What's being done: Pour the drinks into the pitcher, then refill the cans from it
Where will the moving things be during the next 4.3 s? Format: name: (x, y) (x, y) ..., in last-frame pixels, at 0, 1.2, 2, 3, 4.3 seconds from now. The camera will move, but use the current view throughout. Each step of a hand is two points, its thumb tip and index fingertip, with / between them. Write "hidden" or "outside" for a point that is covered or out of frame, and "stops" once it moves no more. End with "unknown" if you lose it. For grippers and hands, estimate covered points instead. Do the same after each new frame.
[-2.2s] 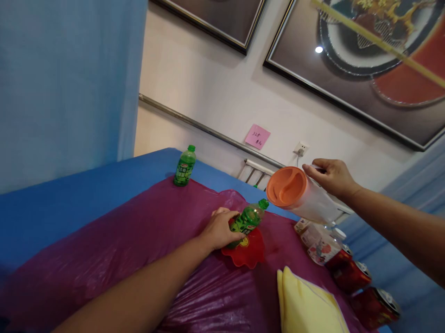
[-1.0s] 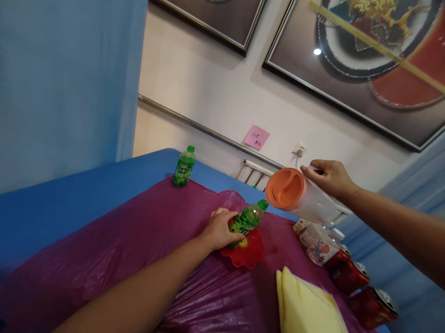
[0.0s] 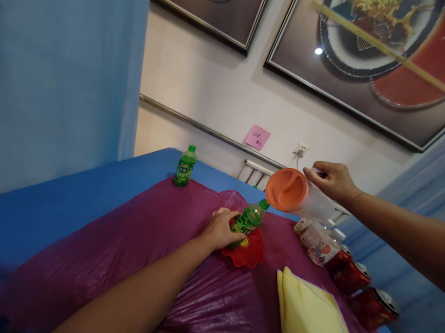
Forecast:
green tea bottle: (248, 221) (249, 222) (249, 221) (249, 222) (252, 213)
left hand: (245, 238)/(241, 215) (245, 239)/(241, 215) (245, 239)/(242, 215) (245, 239)/(242, 215) (243, 227)/(237, 208)

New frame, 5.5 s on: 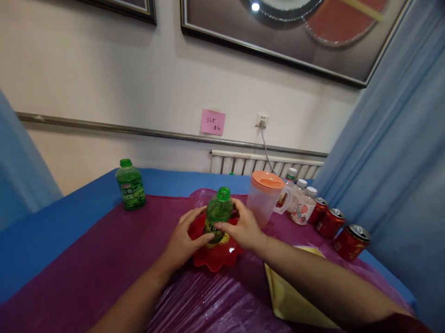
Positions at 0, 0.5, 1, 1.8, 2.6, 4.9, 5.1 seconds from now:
green tea bottle: (218, 218) (322, 206) (318, 214) (320, 219) stops
green tea bottle: (130, 185) (130, 185) (130, 185) (130, 185) (130, 185) (125, 184) (121, 176)
left hand: (212, 232)/(206, 211) (205, 221)/(203, 210) (203, 220)/(202, 211) (204, 221)/(203, 214) (193, 220)/(191, 216) (134, 187)/(123, 190) (135, 179)/(120, 181)
right hand: (216, 225)/(222, 203) (317, 204)/(330, 200) (313, 209)/(328, 210) (298, 249)/(299, 235) outside/(193, 320) unknown

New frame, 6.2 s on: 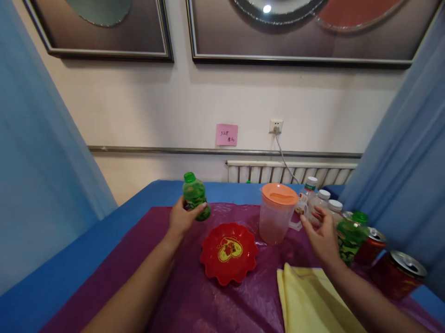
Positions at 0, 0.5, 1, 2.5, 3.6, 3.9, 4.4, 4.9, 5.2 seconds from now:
clear pitcher with orange lid: (277, 214) (275, 213) (276, 201) (270, 198) (252, 191) stops
green tea bottle: (195, 196) (186, 208) (211, 224) (219, 236) (219, 238) stops
left hand: (204, 203)/(195, 197) (195, 216)/(186, 208) (219, 233)/(212, 219) (228, 250)/(223, 227) (228, 252)/(225, 227) stops
right hand: (302, 218)/(313, 207) (300, 203)/(297, 212) (297, 177)/(305, 194) (275, 164)/(291, 173) (243, 162)/(270, 161) (242, 162)/(267, 161) (239, 165)/(264, 161) (243, 166)/(269, 163) (243, 166)/(269, 164)

